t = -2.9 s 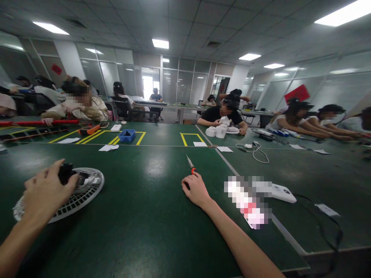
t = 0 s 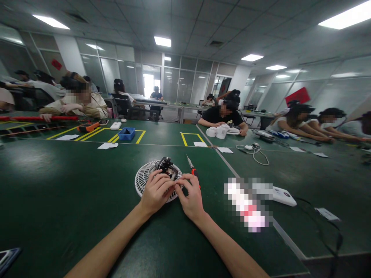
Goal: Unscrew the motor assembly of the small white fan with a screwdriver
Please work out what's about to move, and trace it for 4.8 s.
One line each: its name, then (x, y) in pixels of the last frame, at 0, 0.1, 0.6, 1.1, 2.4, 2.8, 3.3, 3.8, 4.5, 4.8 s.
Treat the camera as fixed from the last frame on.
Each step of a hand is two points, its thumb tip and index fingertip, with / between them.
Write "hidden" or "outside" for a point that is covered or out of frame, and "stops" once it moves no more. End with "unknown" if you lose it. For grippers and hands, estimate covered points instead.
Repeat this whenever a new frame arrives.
red and black handled screwdriver: (197, 178) (197, 178) (198, 185) (199, 184) (199, 175) (199, 175) (200, 176) (200, 176) (198, 173) (202, 173)
left hand: (173, 184)/(177, 184) (173, 184)/(177, 184) (172, 182)/(172, 186) (171, 181)/(173, 182) (171, 181)/(168, 173) (171, 181)/(168, 174) (171, 181)/(169, 174) (171, 181)/(171, 175) (170, 180)/(172, 177) (170, 179)/(171, 170)
right hand: (177, 184)/(174, 183) (177, 184)/(174, 183) (193, 178)/(196, 175) (196, 177)/(198, 172) (201, 169)/(206, 171) (202, 169)/(207, 171) (203, 169)/(208, 171) (203, 170)/(208, 171) (203, 170)/(206, 171) (206, 171)/(210, 172)

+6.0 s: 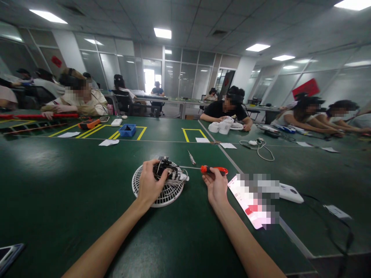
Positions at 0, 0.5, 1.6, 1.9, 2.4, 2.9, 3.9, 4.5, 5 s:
right hand: (210, 167)/(215, 169) (209, 167)/(214, 169) (207, 164)/(212, 168) (206, 162)/(209, 170) (206, 168)/(211, 171) (207, 172)/(209, 174) (204, 169)/(206, 172) stops

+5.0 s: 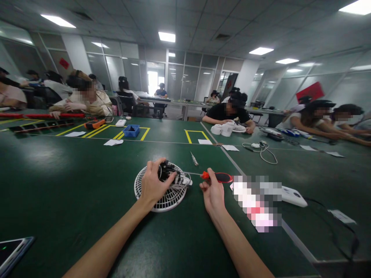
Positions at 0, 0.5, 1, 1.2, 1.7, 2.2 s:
right hand: (207, 168)/(209, 172) (208, 176)/(210, 172) (205, 169)/(206, 175) (205, 174)/(207, 173) (203, 167)/(204, 177) (205, 172)/(205, 172)

